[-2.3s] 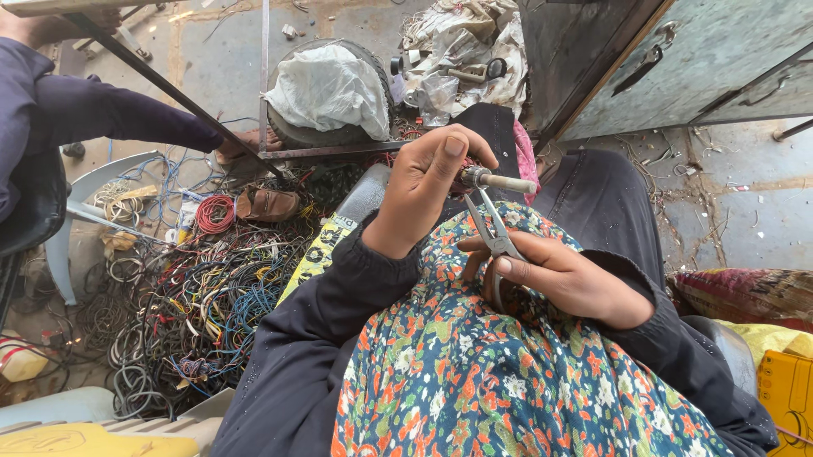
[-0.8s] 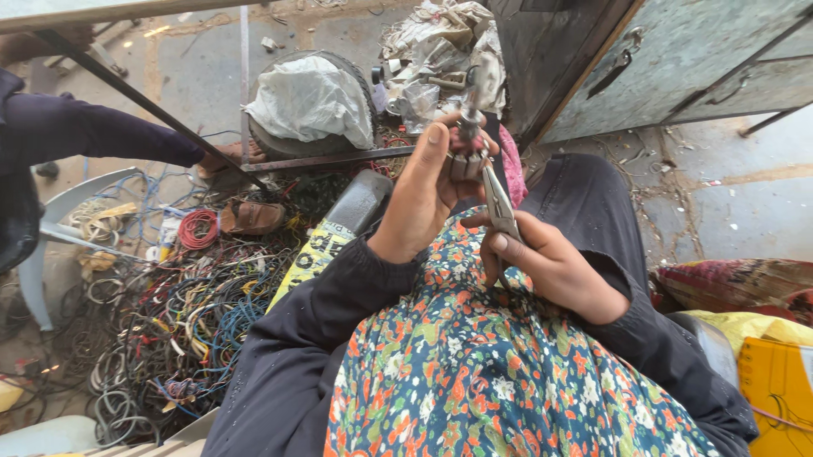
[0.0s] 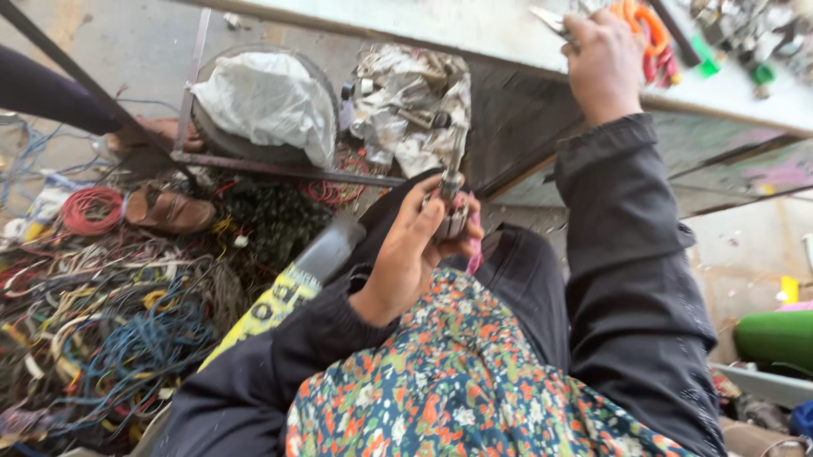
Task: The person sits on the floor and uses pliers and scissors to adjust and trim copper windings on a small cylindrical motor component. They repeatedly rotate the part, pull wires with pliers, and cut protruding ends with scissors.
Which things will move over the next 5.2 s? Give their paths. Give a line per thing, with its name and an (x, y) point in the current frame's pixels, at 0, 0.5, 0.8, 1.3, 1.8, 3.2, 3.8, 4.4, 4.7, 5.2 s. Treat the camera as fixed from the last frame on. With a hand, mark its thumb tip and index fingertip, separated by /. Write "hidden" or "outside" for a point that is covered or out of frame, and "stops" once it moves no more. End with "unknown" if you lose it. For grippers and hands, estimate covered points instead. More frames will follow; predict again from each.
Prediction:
small motor armature with copper windings: (450, 203) (419, 195) (421, 198) (425, 216) (415, 230) (325, 260) (342, 217) (350, 218) (336, 226) (265, 218)
grey long-nose pliers: (569, 30) (502, 58) stops
orange-handled scissors: (639, 23) (639, 23) (628, 37) (716, 53) (532, 249) (461, 352) (452, 309) (470, 313) (468, 311) (433, 290)
left hand: (431, 203)/(453, 182) (383, 191)/(436, 189) (384, 192)/(438, 195) (410, 217)/(429, 202) (385, 221)/(422, 209) (290, 297)/(345, 219) (296, 236)/(348, 180) (322, 221)/(373, 193) (292, 222)/(369, 173) (215, 222)/(279, 176)
right hand: (566, 52)/(569, 24) (620, 39)/(621, 26) (632, 52)/(640, 38) (686, 65)/(705, 45) (540, 306)/(519, 246) (484, 452)/(461, 341) (443, 368)/(470, 300) (471, 374)/(491, 303) (460, 390)/(486, 303) (447, 359)/(456, 281)

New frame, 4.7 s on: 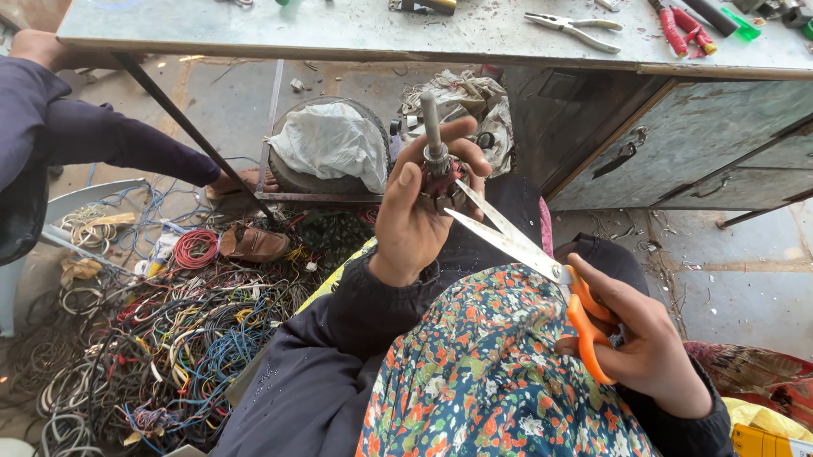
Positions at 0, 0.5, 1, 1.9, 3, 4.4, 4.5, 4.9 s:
small motor armature with copper windings: (441, 171) (384, 168) (362, 184) (374, 189) (400, 225) (400, 216) (397, 225) (411, 225)
orange-handled scissors: (558, 272) (520, 253) (519, 249) (521, 261) (542, 262) (510, 252) (511, 257) (534, 251)
left hand: (408, 165)/(464, 127) (351, 169)/(392, 135) (331, 211)/(338, 127) (333, 204)/(377, 166) (407, 188)/(445, 203) (372, 163)/(396, 198) (376, 173)/(401, 213) (401, 179)/(433, 182)
right hand: (559, 348)/(576, 257) (543, 315)/(545, 234) (550, 296)/(536, 229) (558, 313)/(541, 241) (582, 302)/(563, 239) (503, 306)/(518, 237) (502, 303)/(520, 238) (521, 280)/(551, 229)

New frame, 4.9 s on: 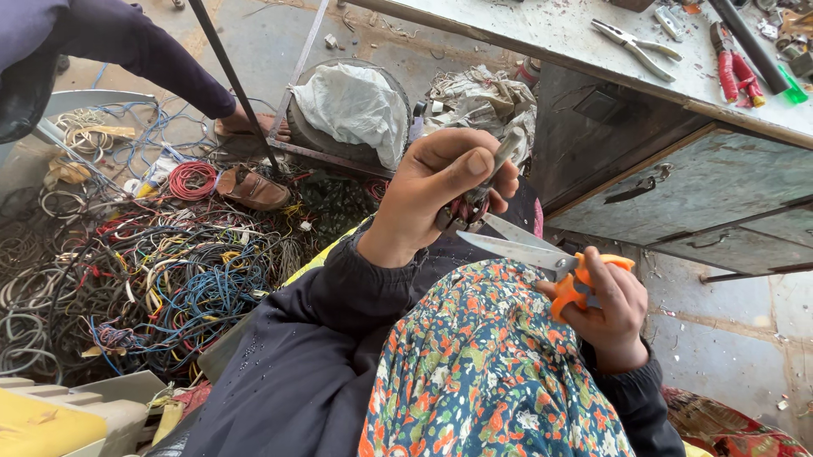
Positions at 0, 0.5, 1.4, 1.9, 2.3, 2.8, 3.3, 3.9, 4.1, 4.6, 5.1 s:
small motor armature with copper windings: (470, 203) (474, 192) (471, 198) (467, 164) (463, 183) (427, 190) (443, 180) (434, 177) (425, 179) (417, 192) (445, 201)
orange-handled scissors: (561, 264) (557, 263) (551, 281) (548, 257) (546, 283) (498, 278) (511, 271) (523, 272) (534, 276) (546, 295) (555, 299)
left hand: (476, 153)/(502, 166) (451, 134)/(506, 181) (470, 144)/(497, 191) (446, 119)/(488, 150) (464, 138)/(488, 166) (418, 127)/(453, 189) (414, 149)/(465, 166) (419, 134)/(447, 159) (403, 132)/(437, 163) (388, 138)/(435, 184) (431, 160)/(460, 187)
right hand: (538, 289)/(587, 246) (531, 289)/(585, 245) (552, 347)/(555, 264) (537, 315)/(571, 248) (565, 358)/(548, 273) (567, 339)/(491, 294) (573, 340)/(505, 285) (518, 343)/(526, 256) (545, 349)/(550, 266) (583, 362)/(575, 284) (593, 371)/(585, 288)

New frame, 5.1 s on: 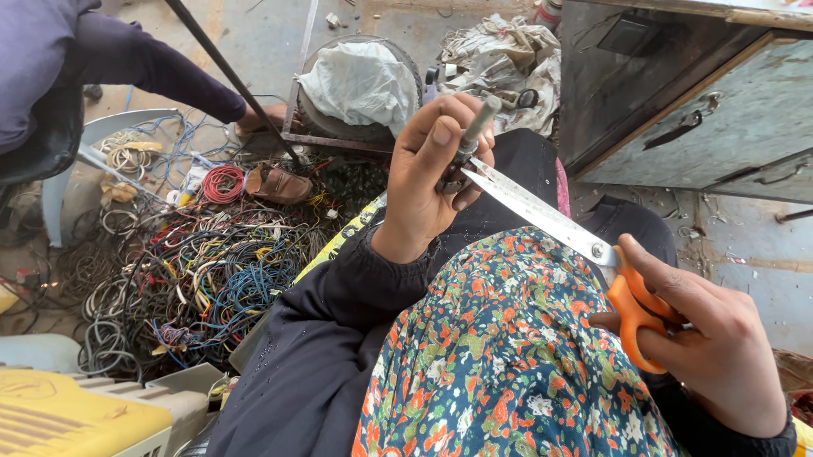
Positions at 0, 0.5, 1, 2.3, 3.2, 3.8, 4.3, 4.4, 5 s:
small motor armature with copper windings: (459, 163) (494, 144) (516, 146) (450, 154) (392, 206) (458, 211) (403, 186) (401, 183) (403, 175)
orange-handled scissors: (598, 251) (615, 255) (620, 267) (599, 239) (544, 203) (541, 212) (560, 188) (558, 187) (556, 205)
left hand: (436, 120)/(474, 145) (487, 116)/(503, 143) (513, 106)/(530, 136) (417, 101)/(469, 146) (351, 156)/(407, 198) (416, 166)/(460, 220) (356, 143)/(419, 168) (356, 143)/(418, 165) (371, 151)/(412, 148)
right hand: (647, 323)/(632, 236) (655, 336)/(644, 250) (644, 347)/(652, 265) (622, 294)/(619, 224) (592, 241)/(557, 185) (573, 248)/(546, 187) (621, 227)/(575, 171) (624, 228)/(577, 170) (577, 255)/(564, 193)

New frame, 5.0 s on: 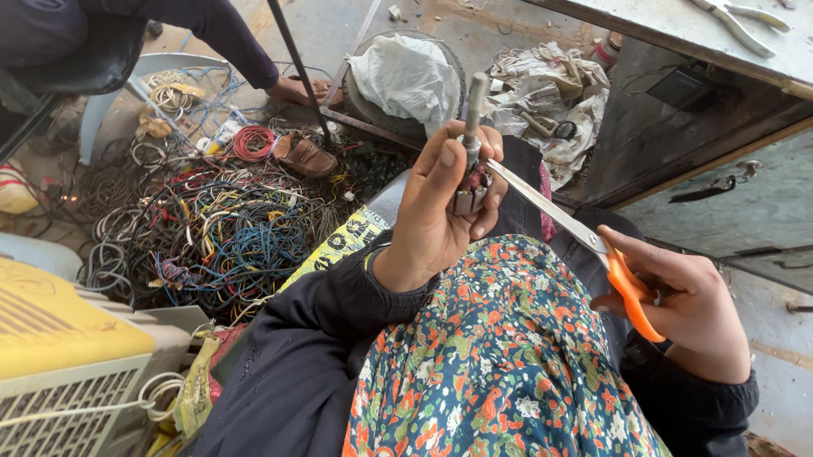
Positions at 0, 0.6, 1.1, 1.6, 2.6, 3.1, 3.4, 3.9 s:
small motor armature with copper windings: (467, 175) (508, 171) (564, 186) (588, 171) (570, 155) (517, 170) (496, 169) (500, 189)
orange-handled scissors: (594, 242) (614, 265) (665, 277) (675, 281) (649, 267) (622, 257) (612, 245) (620, 240)
left hand: (444, 144)/(481, 152) (517, 167)/(524, 172) (572, 146)/(584, 174) (593, 122)/(613, 166) (566, 145)/(590, 147) (499, 123)/(537, 162) (471, 129)/(518, 153) (485, 167)/(517, 155)
right hand: (604, 295)/(606, 231) (621, 318)/(627, 256) (681, 339)/(693, 272) (696, 344)/(702, 275) (641, 318)/(672, 258) (624, 310)/(641, 247) (624, 298)/(631, 237) (630, 291)/(638, 228)

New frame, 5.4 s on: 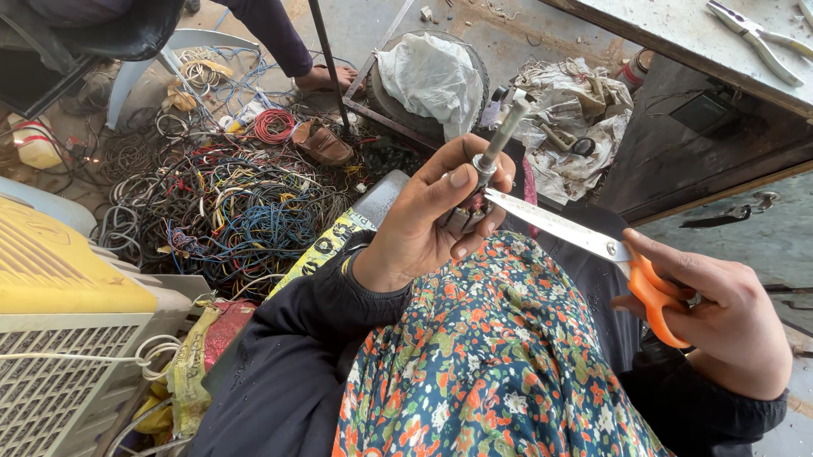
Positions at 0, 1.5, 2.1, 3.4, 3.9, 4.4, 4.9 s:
small motor armature with copper windings: (473, 193) (454, 192) (481, 178) (563, 193) (569, 180) (574, 190) (570, 180)
orange-handled scissors: (612, 249) (611, 256) (615, 262) (645, 298) (652, 285) (647, 285) (630, 279)
left hand: (463, 164)/(491, 168) (433, 153)/(469, 176) (475, 171)/(496, 158) (566, 163)/(590, 175) (576, 134)/(608, 172) (588, 146)/(608, 191) (581, 136)/(609, 175)
right hand: (659, 301)/(632, 235) (664, 314)/(631, 241) (650, 313)/(636, 250) (647, 352)/(662, 287) (655, 332)/(693, 275) (635, 321)/(681, 269) (597, 323)/(650, 263)

